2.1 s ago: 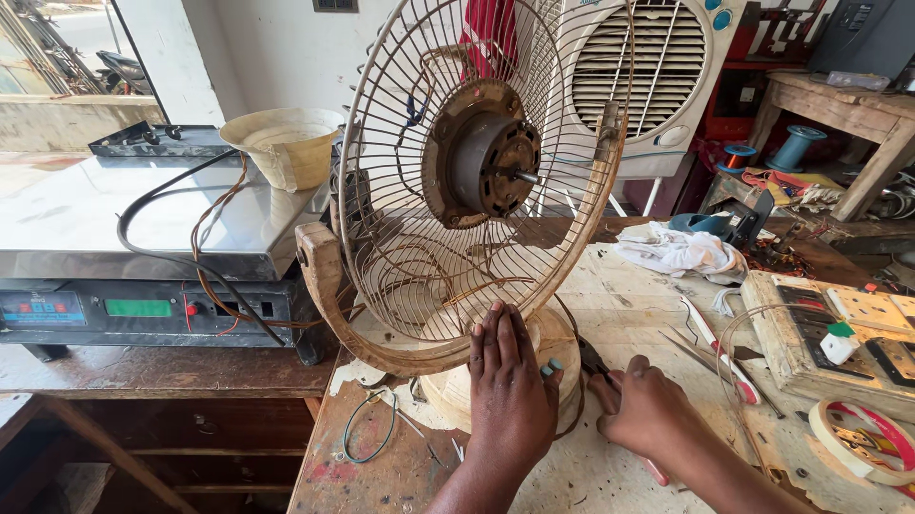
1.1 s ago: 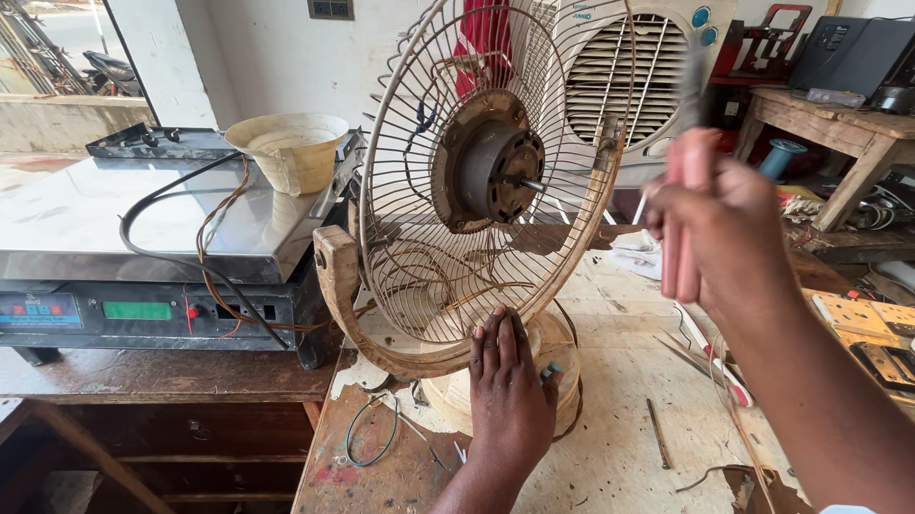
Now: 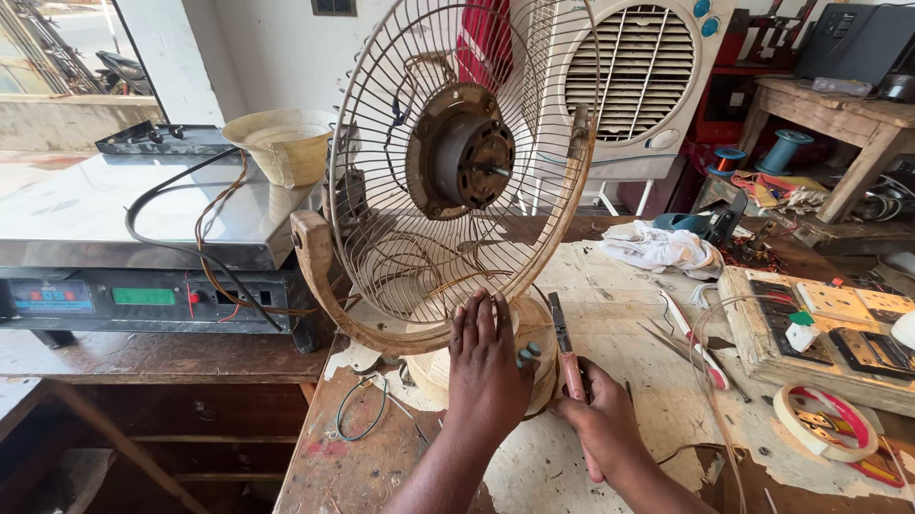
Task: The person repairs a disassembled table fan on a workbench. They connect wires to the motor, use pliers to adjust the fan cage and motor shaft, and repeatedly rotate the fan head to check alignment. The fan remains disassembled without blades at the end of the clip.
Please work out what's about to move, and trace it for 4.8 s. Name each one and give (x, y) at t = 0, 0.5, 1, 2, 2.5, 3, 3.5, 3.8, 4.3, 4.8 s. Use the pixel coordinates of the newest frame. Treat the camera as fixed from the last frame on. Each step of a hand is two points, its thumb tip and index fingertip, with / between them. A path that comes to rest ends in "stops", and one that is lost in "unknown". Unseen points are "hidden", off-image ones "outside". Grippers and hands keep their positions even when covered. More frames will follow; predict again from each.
pink-handled pliers: (573, 380) (579, 376) (585, 380) (586, 380) (597, 299) (607, 221) (586, 215) (588, 222) (599, 223) (606, 226)
left hand: (535, 359)/(495, 292) (500, 205)/(519, 151) (487, 158)/(488, 169) (323, 63)/(344, 60) (514, 268)/(468, 172) (533, 345)/(494, 288) (532, 345)/(488, 288) stops
right hand: (558, 403)/(556, 368) (558, 395)/(563, 386) (563, 401)/(558, 380) (562, 398)/(566, 388) (595, 354)/(602, 320) (658, 294)/(610, 223) (640, 281)/(657, 229) (604, 282)/(657, 293) (652, 283)/(685, 288) (643, 296)/(669, 282)

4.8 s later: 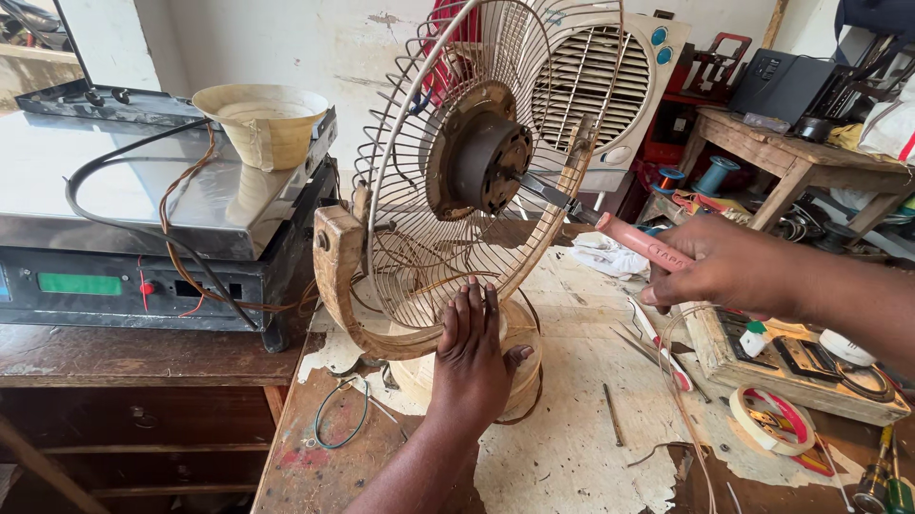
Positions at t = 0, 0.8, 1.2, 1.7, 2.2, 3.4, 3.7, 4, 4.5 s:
bladeless table fan: (465, 218) (461, 220) (452, 211) (447, 216) (435, 216) (453, 212) stops
pink-handled pliers: (622, 234) (612, 222) (646, 256) (566, 373) (572, 384) stops
long metal nail: (691, 378) (691, 378) (691, 378) (691, 378) hidden (555, 182) (512, 176) (506, 165) (487, 161)
right hand: (647, 304)/(669, 292) (665, 294)/(679, 249) (635, 311)/(657, 315) (562, 413)/(582, 407) (695, 378)/(689, 372) (593, 206)/(584, 194) (551, 192)/(543, 181) (544, 172)/(533, 164) (508, 163)/(496, 162)

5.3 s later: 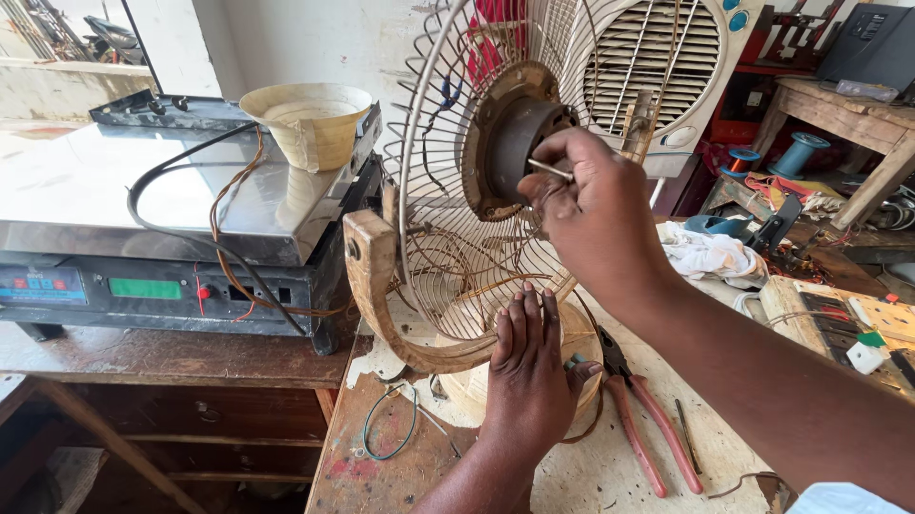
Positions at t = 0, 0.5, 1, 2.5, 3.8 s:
bladeless table fan: (508, 220) (505, 218) (509, 220) (627, 249) (663, 270)
pink-handled pliers: (638, 407) (638, 407) (638, 407) (636, 378) (745, 307)
long metal nail: (552, 170) (531, 159) (553, 166) (669, 180) hidden
left hand: (596, 364)/(542, 295) (603, 368)/(540, 295) (602, 370)/(542, 297) (525, 276)/(473, 243) (576, 238)/(567, 198)
right hand: (551, 178)/(543, 160) (552, 155)/(550, 167) (604, 172)/(589, 212) (623, 423)/(647, 398) (771, 368)/(769, 296)

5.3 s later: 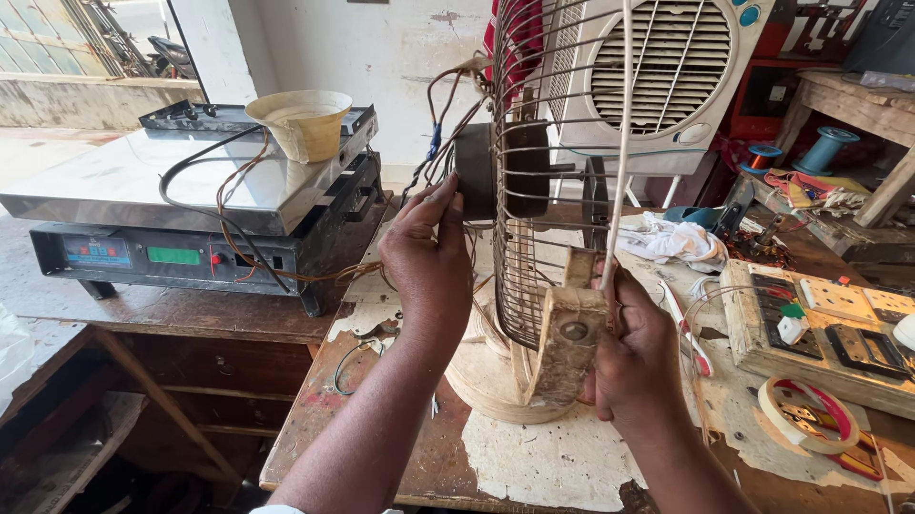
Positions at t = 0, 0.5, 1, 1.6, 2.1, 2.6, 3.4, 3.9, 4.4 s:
pink-handled pliers: (596, 254) (592, 253) (627, 275) (607, 266) (570, 255) (595, 268) (619, 272) (595, 305) (623, 374)
left hand: (458, 199)/(459, 175) (458, 199)/(459, 176) (459, 199)/(460, 175) (457, 198)/(460, 175) (457, 199)/(459, 177) (460, 196)/(461, 174) (458, 197)/(461, 176) (465, 204)/(444, 171) (496, 221)/(457, 118)
right hand: (596, 300)/(589, 268) (575, 301)/(577, 266) (594, 294)/(583, 286) (584, 294)/(585, 289) (560, 303)/(563, 267) (588, 306)/(582, 281) (605, 298)/(615, 265) (570, 337)/(574, 309) (596, 398)/(601, 374)

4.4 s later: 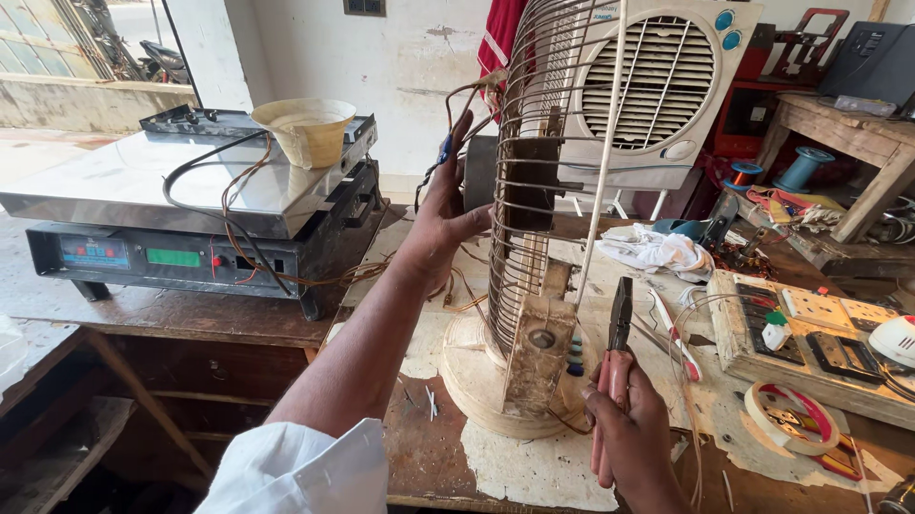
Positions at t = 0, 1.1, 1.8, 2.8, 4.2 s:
bladeless table fan: (526, 231) (550, 215) (554, 218) (550, 222) (560, 222)
pink-handled pliers: (615, 371) (614, 391) (613, 390) (621, 396) (624, 397)
left hand: (499, 219)/(462, 124) (562, 198)/(489, 141) (554, 217)/(489, 135) (552, 337)/(525, 238) (560, 234)/(521, 79)
right hand: (589, 394)/(594, 372) (600, 387)/(602, 374) (597, 389)/(598, 378) (600, 396)/(606, 380) (597, 400)/(607, 393)

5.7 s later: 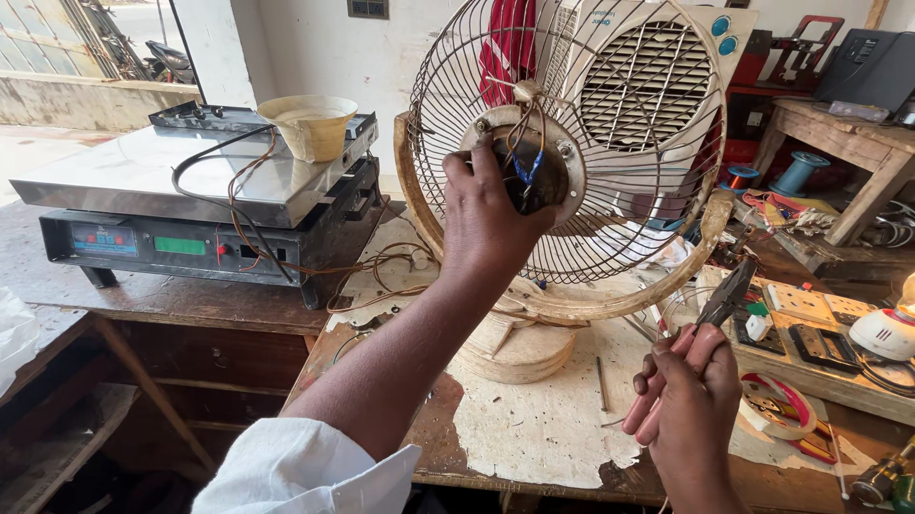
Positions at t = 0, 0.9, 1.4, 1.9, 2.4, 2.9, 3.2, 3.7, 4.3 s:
pink-handled pliers: (692, 348) (638, 249) (634, 269) (597, 294) (680, 272) (656, 293) (592, 360) (564, 378) (557, 378)
left hand: (560, 220)/(481, 133) (520, 160)/(492, 139) (526, 167)/(491, 142) (525, 170)/(494, 147) (546, 210)/(477, 139) (548, 214)/(488, 133) (531, 222)/(485, 120) (492, 203)/(465, 105) (494, 204)/(461, 100)
right hand: (661, 349)/(677, 346) (610, 272)/(640, 246) (595, 274)/(627, 254) (583, 307)/(601, 285) (635, 289)/(664, 266) (621, 318)/(638, 289) (562, 375)/(580, 356) (544, 397)/(551, 375) (540, 399)/(543, 372)

